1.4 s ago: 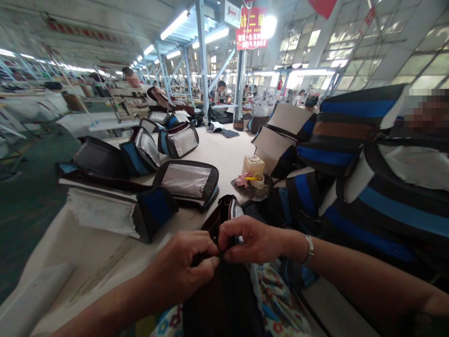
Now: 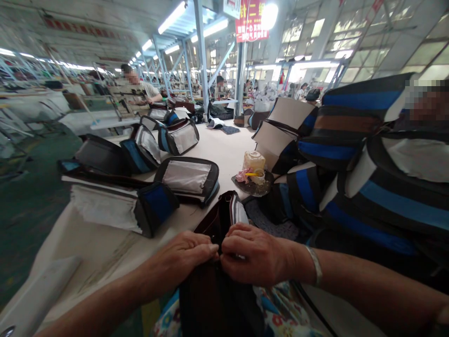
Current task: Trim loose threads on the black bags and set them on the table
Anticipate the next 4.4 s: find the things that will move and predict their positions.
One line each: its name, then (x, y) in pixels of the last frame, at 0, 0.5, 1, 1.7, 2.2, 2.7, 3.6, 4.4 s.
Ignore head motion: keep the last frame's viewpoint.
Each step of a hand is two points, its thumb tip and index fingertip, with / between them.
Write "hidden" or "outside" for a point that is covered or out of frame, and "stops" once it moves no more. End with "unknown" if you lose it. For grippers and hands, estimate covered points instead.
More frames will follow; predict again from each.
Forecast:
black bag with brown stripe: (219, 279) (227, 281) (224, 283) (219, 261) (225, 223) (207, 265) (216, 275) (215, 275)
left hand: (219, 250)/(205, 271) (219, 258)/(213, 275) (211, 241)/(211, 266) (205, 250)/(196, 263) (235, 230)/(232, 207) (201, 199)/(201, 218) (230, 256)/(230, 257) (228, 247)/(227, 257)
right hand: (225, 265)/(228, 269) (234, 248)/(230, 253) (225, 261)/(235, 263) (246, 230)/(237, 220) (237, 237)/(237, 232) (257, 257)/(250, 240) (241, 256)/(238, 249) (245, 247)/(240, 244)

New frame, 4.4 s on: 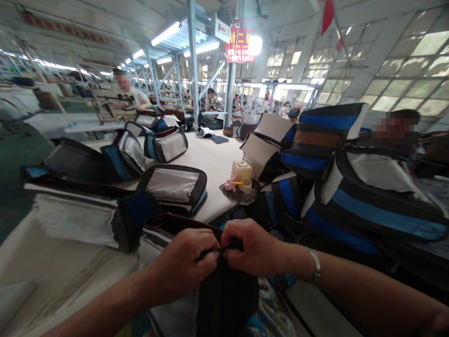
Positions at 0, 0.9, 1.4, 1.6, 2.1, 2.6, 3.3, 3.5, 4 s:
black bag with brown stripe: (200, 286) (220, 289) (213, 287) (196, 293) (202, 290) (208, 284) stops
small metal thread snips: (209, 252) (220, 270) (173, 242) (153, 252) (207, 250) (212, 247) (208, 249) (200, 246) (205, 246)
left hand: (213, 255)/(212, 266) (225, 274)/(224, 288) (188, 248)/(185, 258) (171, 260)/(166, 268) (206, 255)/(200, 266) (213, 253)/(202, 265) (208, 250)/(203, 266) (206, 247)/(203, 263) (206, 250)/(209, 260)
right hand: (231, 255)/(226, 252) (243, 263)/(239, 269) (203, 244)/(215, 246) (207, 266)/(205, 251) (212, 281)/(212, 249) (219, 259)/(216, 248) (217, 248)/(214, 247) (218, 248)/(213, 245) (218, 250)/(220, 250)

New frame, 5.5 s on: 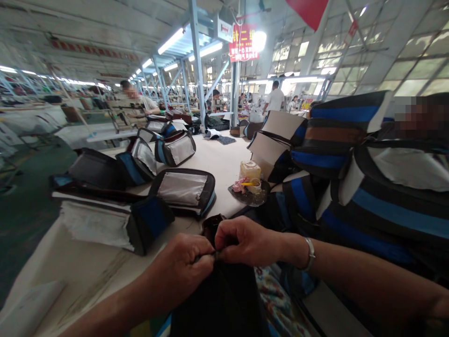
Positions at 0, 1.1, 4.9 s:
black bag with teal stripe: (183, 192) (183, 192) (203, 202)
left hand: (211, 258)/(204, 276) (226, 260)/(204, 280) (201, 214)/(200, 193)
right hand: (222, 262)/(220, 254) (227, 268)/(238, 267) unknown

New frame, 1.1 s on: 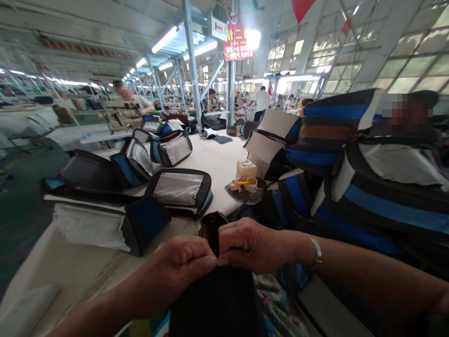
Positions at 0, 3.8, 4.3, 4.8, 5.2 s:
black bag with brown stripe: (217, 290) hidden hidden hidden (398, 143)
black bag with teal stripe: (180, 191) (198, 201) (201, 226) (205, 256) (217, 284)
left hand: (218, 258)/(197, 278) (193, 213)/(193, 193) unknown

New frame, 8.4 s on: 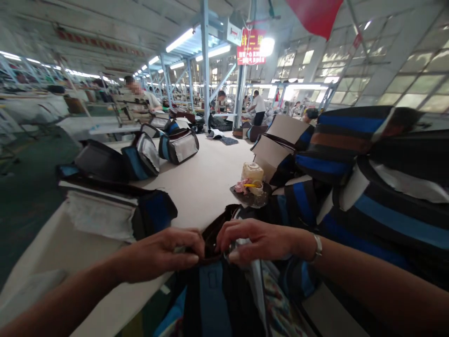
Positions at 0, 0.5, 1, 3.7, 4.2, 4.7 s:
black bag with teal stripe: (216, 286) (222, 283) (227, 282) (234, 254) (232, 255) (232, 272)
small metal thread snips: (180, 250) hidden hidden (189, 219) hidden hidden
left hand: (204, 262)/(203, 265) (226, 271)/(221, 276) (231, 266)/(220, 274) (207, 233)/(196, 239) (256, 230)/(246, 239) (246, 228)/(239, 244)
right hand: (230, 260)/(227, 258) (234, 272)/(233, 256) (235, 270)/(233, 257) unknown

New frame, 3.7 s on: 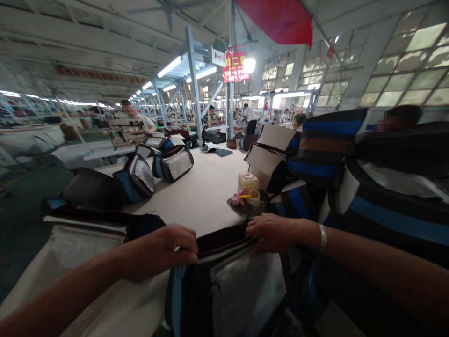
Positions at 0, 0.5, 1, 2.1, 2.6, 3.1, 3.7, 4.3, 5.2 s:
black bag with teal stripe: (228, 286) (226, 287) (224, 310) (223, 308) (221, 325) (249, 311) (215, 336) outside (224, 336)
left hand: (197, 263)/(186, 272) (249, 253)/(242, 265) (237, 254)/(232, 272) (233, 263)/(229, 280) (245, 283)/(226, 296) (228, 261)/(222, 269) (227, 307)/(216, 305) (223, 301)/(218, 313) (219, 300)/(216, 307)

